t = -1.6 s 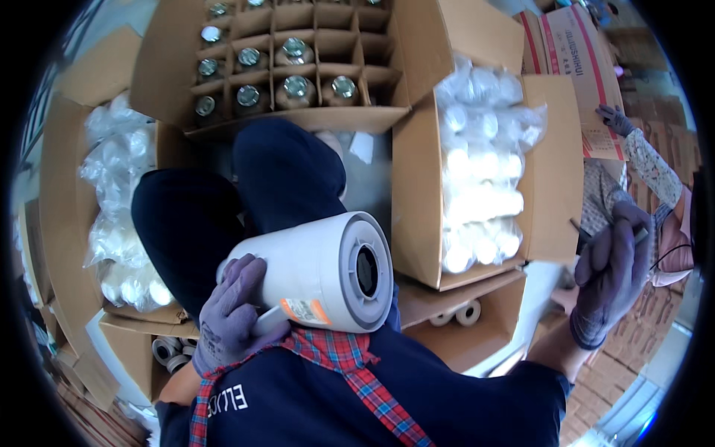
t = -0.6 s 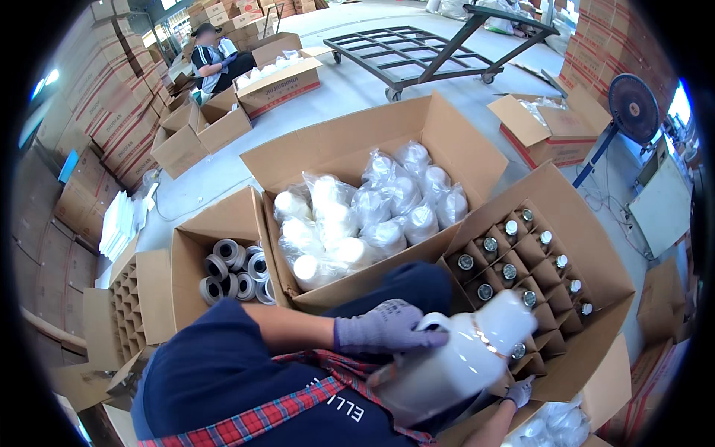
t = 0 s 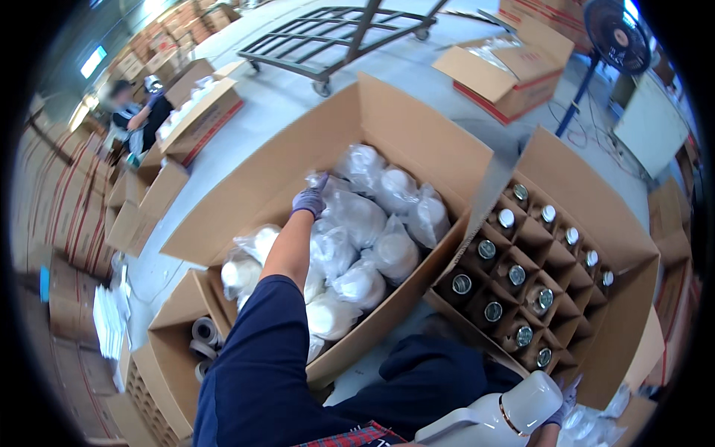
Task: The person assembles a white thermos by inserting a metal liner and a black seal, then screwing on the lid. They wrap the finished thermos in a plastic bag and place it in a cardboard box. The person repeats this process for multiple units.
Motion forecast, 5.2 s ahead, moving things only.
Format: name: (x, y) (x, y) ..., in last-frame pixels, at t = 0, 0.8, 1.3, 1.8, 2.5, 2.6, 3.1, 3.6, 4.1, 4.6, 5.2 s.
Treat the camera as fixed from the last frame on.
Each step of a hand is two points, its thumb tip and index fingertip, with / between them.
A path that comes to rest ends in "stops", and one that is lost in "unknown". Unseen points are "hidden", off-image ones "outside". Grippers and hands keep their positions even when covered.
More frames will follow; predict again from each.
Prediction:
white thermos with handle: (492, 422) (460, 425) (460, 425) (460, 425) (431, 417) (431, 416) (262, 202) (302, 210) (357, 212) stops
clear plastic bag: (332, 196) (597, 294) (556, 293) (533, 352) (443, 404) (429, 406) (262, 206) (302, 210) (357, 212) stops
white thermos with handle: (334, 199) (334, 199) (334, 199) (334, 199) (334, 199) (334, 199) (334, 199) (334, 199) (334, 199) (331, 183) (327, 144)
white thermos cup lid: hidden hidden hidden hidden hidden hidden (327, 185) (327, 185) (327, 185) (331, 178) (306, 112)
left hand: (315, 200)/(320, 175) (516, 342)/(555, 211) (556, 265)/(559, 263) (463, 356)/(479, 313) (403, 416)/(414, 403) outside/(380, 438) (266, 238)/(264, 232) (314, 236)/(317, 237) (312, 189)/(308, 185) (327, 197)/(316, 186) (293, 164)/(300, 159)
right hand: (560, 382)/(579, 373) (662, 239)/(650, 225) (596, 342)/(617, 327) (535, 405)/(553, 381) outside outside outside/(472, 441) (468, 438)/(477, 421) (480, 432)/(482, 417) (476, 440)/(479, 425) (479, 437)/(476, 421)

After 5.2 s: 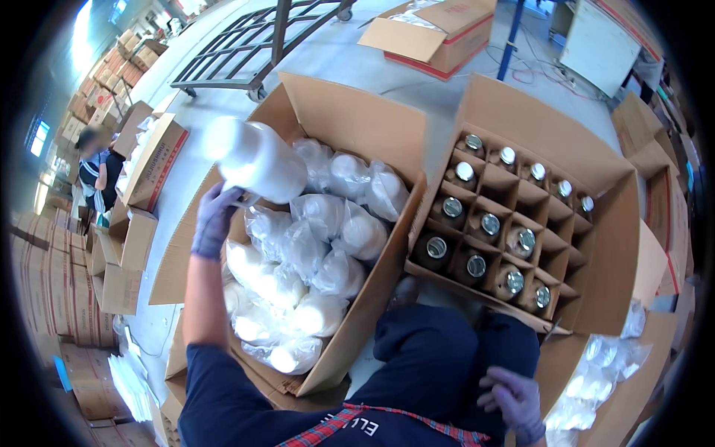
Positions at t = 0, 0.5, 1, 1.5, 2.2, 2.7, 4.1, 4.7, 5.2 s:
white thermos with handle: (259, 160) (464, 370) (485, 358) (474, 362) (483, 408) (456, 437) (509, 439) (505, 409) (509, 403)
silver thermos liner: (463, 174) (463, 174) (458, 172) (516, 165) (522, 369) hidden hidden hidden hidden
white thermos cup lid: (227, 140) outside hidden hidden hidden (405, 432) (434, 430) (425, 409) (428, 409)
left hand: (235, 189)/(241, 181) (419, 370)/(437, 364) (483, 368)/(477, 354) (422, 233)/(459, 236) (454, 441)/(480, 390) (402, 418)/(392, 403) outside (423, 427)/(467, 389) (416, 408)/(418, 399)
right hand: (495, 391)/(488, 376) (531, 336)/(517, 320) (448, 173)/(454, 158) (507, 199)/(534, 157) (524, 384)/(515, 346) outside/(507, 432) (530, 420)/(539, 403) (525, 422)/(542, 407) (527, 409)/(540, 389)

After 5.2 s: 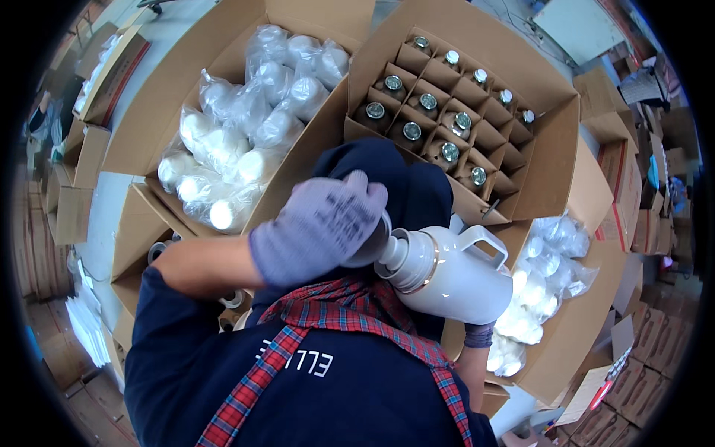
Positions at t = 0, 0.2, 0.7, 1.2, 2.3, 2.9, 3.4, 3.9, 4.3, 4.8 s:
white thermos with handle: (452, 277) (456, 271) (412, 269) (455, 227) (422, 237) (422, 243) (422, 243) (422, 243) (422, 243) (436, 223)
white thermos cup lid: (366, 238) (320, 156) (336, 233) (390, 236) (394, 290) (369, 305) (369, 305) hidden hidden hidden
round white threaded base: hidden hidden hidden (200, 343) (271, 273) (337, 164) (489, 90) (543, 109) (527, 102) (464, 146)
black round seal plug: hidden hidden hidden hidden hidden (342, 186) (484, 106) (504, 113) hidden hidden
left hand: (354, 214)/(356, 197) (341, 184)/(349, 157) (316, 184)/(351, 192) (359, 285)/(343, 225) (268, 275)/(267, 277) (320, 242)/(272, 187) (473, 151)/(442, 53) (484, 132)/(473, 59) (478, 141)/(484, 66) (411, 155)/(439, 115)
right hand: (473, 278)/(484, 261) (474, 277)/(484, 261) (470, 293)/(477, 277) (517, 235)/(525, 211) (468, 192)/(471, 165) (340, 233)/(299, 184) (478, 140)/(522, 85) (495, 140)/(554, 98) (482, 100)/(473, 87) (500, 151)/(492, 127)

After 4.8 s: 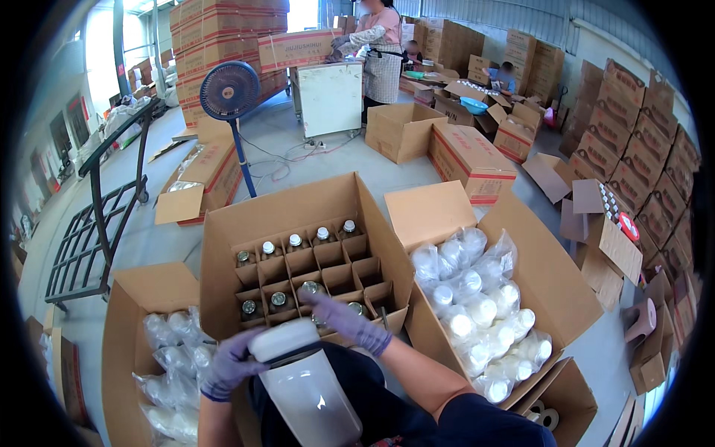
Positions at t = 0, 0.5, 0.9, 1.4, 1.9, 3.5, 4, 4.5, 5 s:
white thermos with handle: (309, 393) (309, 386) (305, 376) (301, 383) (303, 386) (313, 380) (312, 385) (305, 386) (323, 409)
round white threaded base: (284, 339) (289, 357) (290, 347) (284, 358) (295, 357) (305, 360) (301, 365) (298, 363) (322, 405)
black round seal plug: hidden hidden (285, 338) (281, 348) (281, 343) hidden (298, 352) (306, 372) (319, 400)
left hand: (266, 370)/(262, 330) (272, 373)/(274, 352) (262, 350)/(270, 338) (259, 344)/(275, 336) (272, 340)/(281, 327) (285, 371)/(292, 357) (283, 380)/(291, 362) (273, 373)/(286, 357) (317, 385)/(326, 376)
right hand: (309, 313)/(299, 298) (309, 356)/(291, 347) (306, 389)/(276, 351) (296, 356)/(283, 329) (302, 350)/(293, 321) (308, 344)/(298, 343) (303, 361)/(301, 348) (305, 355)/(306, 350) (346, 418)/(304, 383)

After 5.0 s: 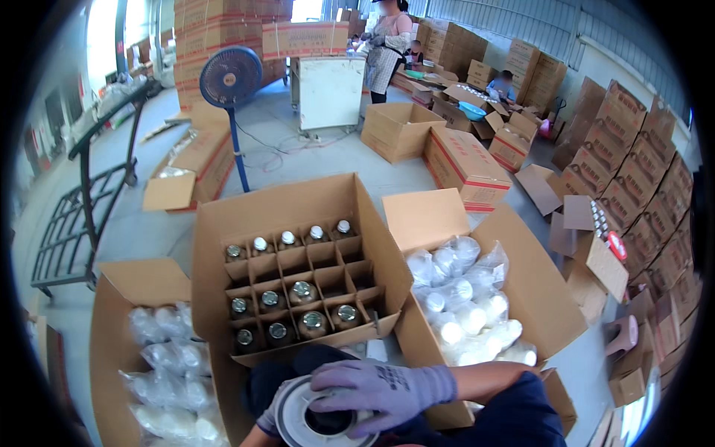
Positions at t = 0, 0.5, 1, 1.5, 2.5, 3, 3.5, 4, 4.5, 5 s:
white thermos with handle: (324, 419) (356, 431) (287, 418) (351, 438) (360, 446) (338, 411) (295, 396) (312, 398) stops
white thermos cup lid: hidden hidden hidden hidden outside outside (351, 443) (293, 354) (287, 357) (287, 357)
round white threaded base: (324, 416) (372, 431) (272, 389) (347, 432) (401, 426) (349, 387) hidden hidden hidden hidden
black round seal plug: (328, 416) (375, 427) (270, 387) (352, 432) (400, 426) (350, 384) hidden hidden hidden hidden
metal pronged wrench: (374, 321) (374, 321) (376, 319) (373, 412) (408, 411) (452, 333) (423, 327) (404, 322) (390, 318) (390, 318)
clear plastic bag: hidden hidden hidden hidden hidden hidden (182, 329) (182, 329) (168, 283) (274, 290)
left hand: (313, 392)/(322, 382) (307, 402)/(308, 413) (247, 418)/(262, 426) (306, 403)/(313, 404) outside (308, 439)/(287, 432) (305, 432)/(289, 424) (243, 380)/(245, 387) (178, 294)/(182, 293) (262, 365)/(199, 292)
right hand: (354, 432)/(314, 400) (383, 446)/(345, 419) (371, 310)/(381, 310) (393, 406)/(380, 396) (400, 412)/(403, 410) (453, 322)/(449, 313) (384, 310)/(388, 298) (310, 339)/(297, 323) (303, 312)/(296, 272) (254, 213)/(252, 216)

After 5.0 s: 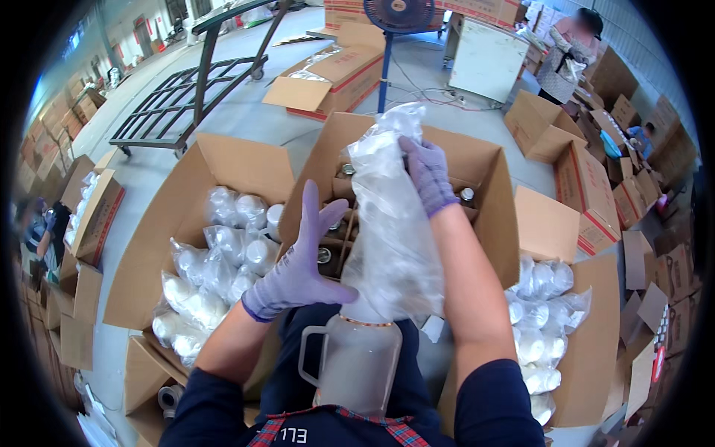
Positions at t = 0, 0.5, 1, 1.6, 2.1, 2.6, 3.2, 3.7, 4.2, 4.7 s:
white thermos with handle: (357, 363) (357, 363) (357, 363) (364, 363) (297, 357) (191, 230) (215, 222) stops
white thermos cup lid: (369, 304) (369, 304) (369, 304) (380, 306) (286, 323) (186, 219) hidden hidden hidden hidden
clear plastic bag: (391, 223) (366, 217) (359, 295) (348, 346) (288, 359) (188, 230) (214, 222) stops
white thermos with handle: (275, 220) (275, 220) (275, 220) (275, 220) (275, 220) (275, 220) (275, 220) (255, 197) (350, 330) (382, 249)
silver thermos liner: (409, 182) (409, 182) (409, 182) (409, 182) (409, 182) (409, 182) (409, 182) (409, 182) (409, 182) (445, 193)
left hand: (349, 298)/(315, 191) (361, 188)/(354, 175) (310, 299)/(308, 284) (305, 416)/(313, 408) (287, 395)/(294, 384) (203, 250)/(199, 258) (240, 226)/(236, 217) (246, 224)/(245, 218) (295, 310)/(305, 297) (383, 269)/(383, 277)
right hand: (403, 138)/(400, 141) (382, 219)/(390, 186) (403, 293)/(405, 281) (397, 420)/(391, 410) (423, 405)/(417, 393) (417, 377)/(411, 363) (442, 366)/(437, 365) (419, 349)/(412, 349) (374, 285)/(367, 285) (429, 192)/(432, 184)

